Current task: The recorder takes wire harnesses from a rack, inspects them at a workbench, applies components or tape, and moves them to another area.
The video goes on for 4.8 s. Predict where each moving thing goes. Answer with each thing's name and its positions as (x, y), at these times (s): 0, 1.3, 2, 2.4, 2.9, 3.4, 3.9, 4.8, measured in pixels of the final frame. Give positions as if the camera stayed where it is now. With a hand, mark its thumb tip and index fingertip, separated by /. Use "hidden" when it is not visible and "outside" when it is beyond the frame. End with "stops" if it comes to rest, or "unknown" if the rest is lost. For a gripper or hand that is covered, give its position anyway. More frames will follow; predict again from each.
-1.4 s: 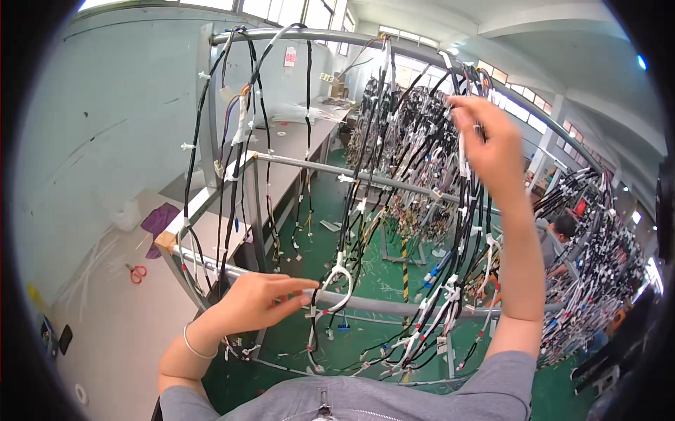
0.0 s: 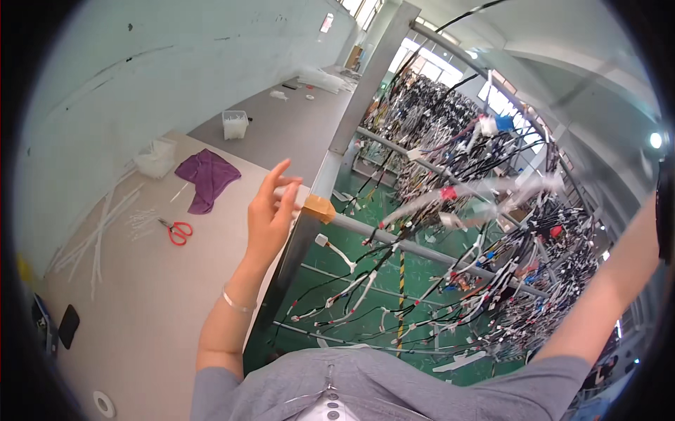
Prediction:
black branched wire harness: hidden hidden (151, 358) (117, 323) (122, 317) (142, 375) (136, 351) (137, 344)

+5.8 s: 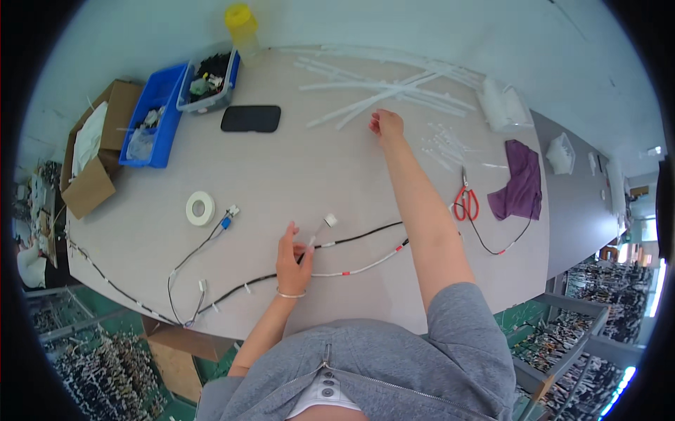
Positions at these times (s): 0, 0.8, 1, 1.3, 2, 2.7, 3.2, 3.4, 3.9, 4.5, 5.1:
black branched wire harness: (316, 247) (318, 251) (322, 248) (342, 228) (350, 274) (338, 258) (336, 249) (332, 255) (337, 256) (406, 267) (398, 265)
long translucent plastic strip: (395, 93) (402, 95) (433, 142) (468, 271) (415, 261) (406, 265) (397, 263) (384, 251) (395, 248) (422, 248) (427, 249)
left hand: (308, 249)/(292, 226) (320, 255)/(314, 239) (359, 253)/(362, 238) (364, 227)/(364, 223) (374, 276)/(376, 274) (360, 252)/(361, 250) (361, 251)/(363, 248) (360, 258)/(362, 255) (398, 250)/(398, 238) (430, 249)/(431, 249) (440, 247)/(439, 247)
right hand: (375, 104)/(371, 111) (443, 103)/(438, 104) (476, 155)/(468, 157) (487, 272)/(479, 273) (406, 261)/(397, 262) (398, 298)/(400, 292) (431, 277)/(434, 268) (412, 272)/(413, 262) (450, 257)/(455, 249) (450, 266)/(448, 263) (452, 261)/(447, 255)

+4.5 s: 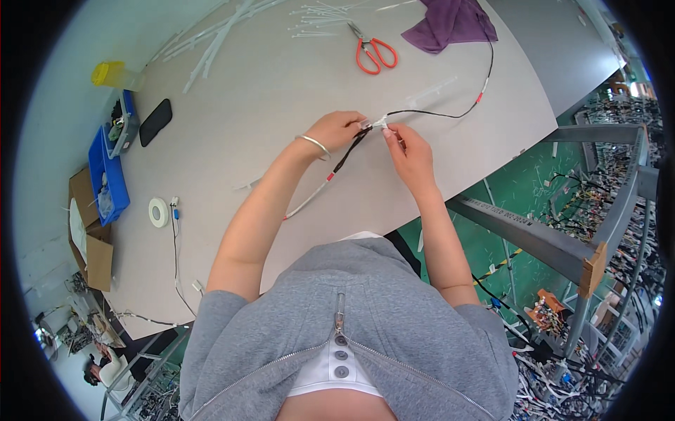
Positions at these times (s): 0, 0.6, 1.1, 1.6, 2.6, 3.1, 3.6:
black branched wire harness: (343, 158) (332, 161) (335, 177) (335, 172) (337, 173) (327, 174) (342, 140)
left hand: (359, 125)/(367, 124) (371, 117)/(377, 118) (373, 138)/(375, 130) (370, 128)/(378, 127) (367, 127)/(373, 127) (373, 117)/(375, 121) (368, 130)/(367, 135)
right hand: (390, 130)/(390, 129) (388, 124)/(382, 121) (386, 136)/(381, 138) (387, 131)/(387, 127) (383, 132)/(385, 129) (385, 130)/(380, 130) (474, 74)/(472, 68)

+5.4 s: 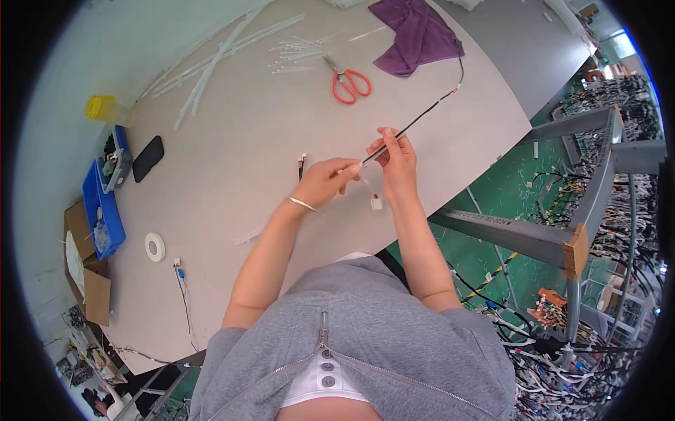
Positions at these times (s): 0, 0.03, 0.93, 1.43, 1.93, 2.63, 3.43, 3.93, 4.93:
black branched wire harness: (343, 174) (342, 175) (336, 182) (330, 192) (332, 189) (331, 180) (331, 185) (327, 187) (301, 209)
long translucent plastic strip: (355, 166) (354, 168) (347, 174) (348, 176) (350, 173) (347, 171) (345, 175) (345, 177) (342, 181)
small white cable tie: hidden hidden (288, 72) (286, 67) (310, 72) (352, 165) stops
right hand: (391, 130)/(381, 130) (391, 128)/(380, 128) (354, 103)/(356, 101) (302, 67)/(304, 65) (318, 69)/(320, 65) (361, 170)/(364, 168) (361, 168)/(357, 147) (359, 162)/(360, 159) (359, 154)/(359, 152)

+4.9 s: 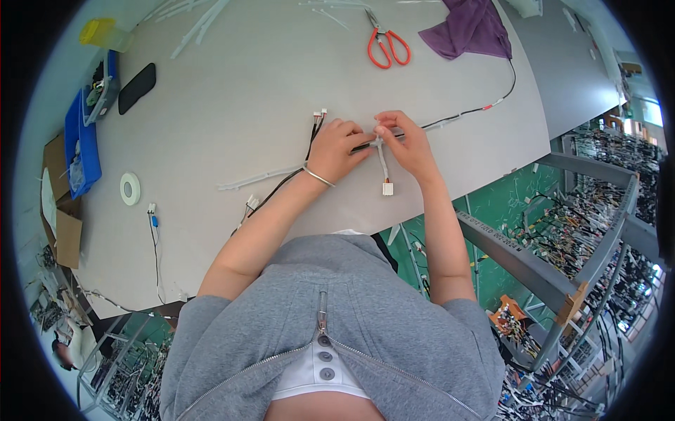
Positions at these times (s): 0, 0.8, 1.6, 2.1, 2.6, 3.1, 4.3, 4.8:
black branched wire harness: (301, 172) (298, 173) (285, 179) (287, 180) (270, 215) (264, 219) (242, 230) (239, 223)
long translucent plastic strip: (353, 151) (354, 150) (352, 155) (348, 151) (368, 146) (374, 135) (374, 129) (372, 130)
small white cable tie: (378, 139) (378, 136) (381, 146) (378, 135) (407, 125) (417, 111) (423, 118) (411, 111)
left hand: (368, 150)/(372, 138) (370, 147)/(375, 138) (288, 169)/(283, 150) (283, 186)/(289, 177) (283, 204)/(282, 187) (263, 215)/(257, 201) (256, 232)/(250, 228) (253, 208)/(237, 197)
right hand: (380, 127)/(381, 124) (380, 121)/(380, 124) (367, 176)/(358, 173) (343, 150)/(341, 155) (349, 154)/(350, 145) (350, 150)/(351, 138) (354, 137)/(354, 126) (355, 138)/(352, 131)

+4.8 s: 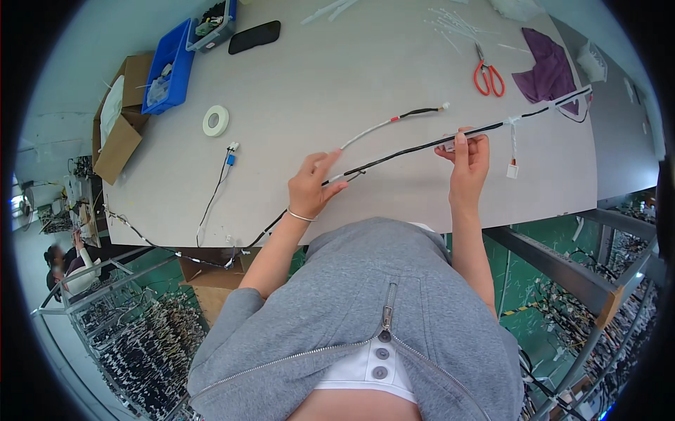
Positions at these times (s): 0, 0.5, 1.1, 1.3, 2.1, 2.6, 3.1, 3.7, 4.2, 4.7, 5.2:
black branched wire harness: (332, 180) (337, 187) (369, 174) (384, 171) (388, 183) (390, 187) (379, 179) (344, 194) (355, 178) (364, 188) (362, 183)
long translucent plastic strip: (475, 133) (462, 136) (455, 134) (458, 137) (463, 140) (463, 144) (454, 133) (454, 126) (459, 131) (464, 126) (444, 129)
small white cable tie: (512, 121) (497, 117) (492, 114) (492, 119) (497, 123) (496, 123) (484, 111) (490, 97) (496, 110) (486, 104) (475, 98)
small white cable tie: hidden hidden hidden hidden hidden hidden hidden hidden hidden (449, 46) (386, 191)
left hand: (344, 175)/(335, 158) (335, 186)/(333, 190) (386, 159)/(392, 161) (397, 165)/(403, 174) (403, 178)/(404, 171) (405, 182)/(407, 176) (392, 173)/(402, 172) (354, 170)/(366, 184) (360, 179)/(360, 186) (358, 192)/(363, 185) (354, 185)/(363, 179)
right hand: (462, 135)/(458, 130) (456, 137)/(450, 131) (449, 136)/(444, 130) (449, 142)/(444, 135) (435, 152)/(421, 143) (438, 153)/(426, 145) (415, 160)/(403, 155) (412, 152)/(405, 150) (420, 147)/(410, 145) (457, 47)/(460, 46) (395, 191)/(396, 190)

